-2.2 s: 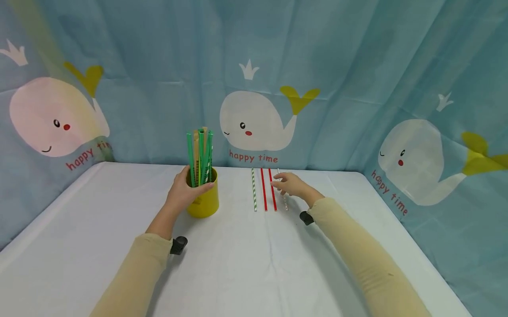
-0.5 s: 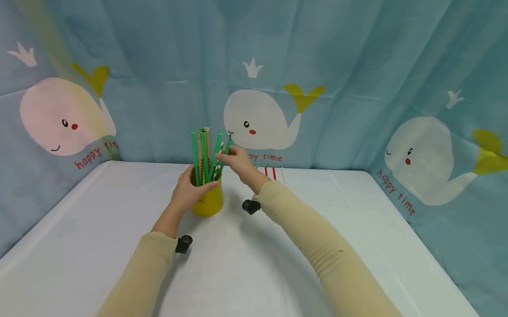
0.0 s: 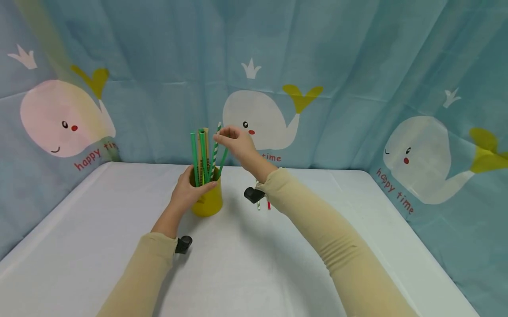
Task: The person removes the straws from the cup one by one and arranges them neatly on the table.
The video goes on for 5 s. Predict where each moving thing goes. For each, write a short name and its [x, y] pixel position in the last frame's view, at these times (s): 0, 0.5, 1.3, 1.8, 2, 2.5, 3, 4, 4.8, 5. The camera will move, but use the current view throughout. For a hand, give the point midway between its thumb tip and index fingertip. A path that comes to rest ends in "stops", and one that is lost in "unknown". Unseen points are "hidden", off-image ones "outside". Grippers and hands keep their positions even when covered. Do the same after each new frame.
dark green and white striped straw: [215, 152] [239, 131] [282, 173] [294, 179] [303, 183] [301, 185] [299, 189] stops
right hand: [210, 136] [243, 110] [279, 151] [291, 165] [292, 168] [294, 176] [290, 182] [288, 190] stops

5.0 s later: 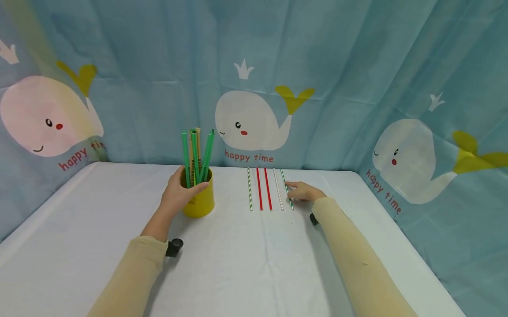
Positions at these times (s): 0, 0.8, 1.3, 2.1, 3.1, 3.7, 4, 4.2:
thin lime green straw: hidden hidden hidden hidden [201, 157] [208, 155] [213, 144] [218, 131]
right hand: [282, 190] [282, 188] [278, 169] [217, 164] [193, 156] [201, 142] [209, 126] [219, 111]

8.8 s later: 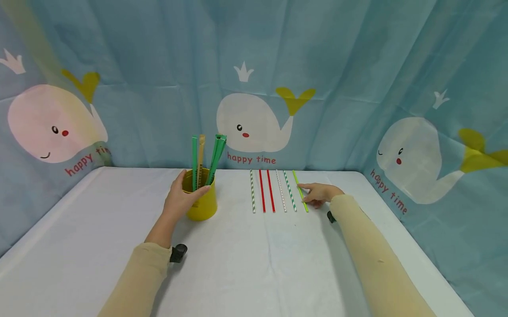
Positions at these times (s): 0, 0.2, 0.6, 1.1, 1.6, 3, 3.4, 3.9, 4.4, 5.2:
straw in green paper wrapper: hidden hidden hidden hidden hidden hidden [213, 165] [210, 164] [211, 163] [232, 152]
right hand: [296, 194] [297, 193] [298, 192] [298, 186] [282, 179] [225, 164] [214, 160] [207, 160] [198, 164] [222, 148]

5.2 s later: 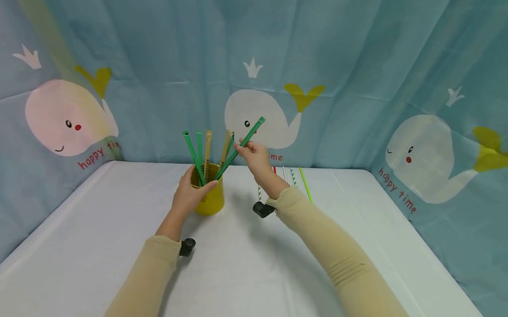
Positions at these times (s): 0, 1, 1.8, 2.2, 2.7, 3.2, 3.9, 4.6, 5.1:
straw in green paper wrapper: [240, 148] [276, 187] [267, 238] [267, 250] [268, 256] stops
right hand: [230, 144] [273, 165] [259, 217] [256, 229] [257, 237] [257, 241] [256, 236] [224, 166] [210, 153]

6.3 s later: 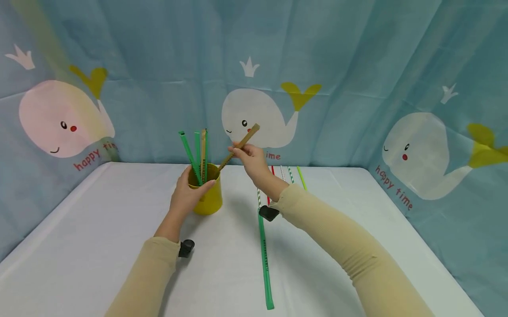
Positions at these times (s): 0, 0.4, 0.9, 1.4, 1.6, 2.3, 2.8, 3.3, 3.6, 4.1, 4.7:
straw in green paper wrapper: [265, 257] [265, 257] [265, 257] [265, 257] [265, 257] [265, 257] [274, 260] stops
straw in brown paper wrapper: [234, 152] [255, 151] [276, 192] [283, 223] [277, 238] [263, 251] [274, 256] [278, 255] [284, 255] stops
right hand: [225, 147] [250, 145] [269, 164] [271, 200] [269, 215] [259, 237] [267, 240] [270, 235] [271, 235] [268, 234] [267, 238]

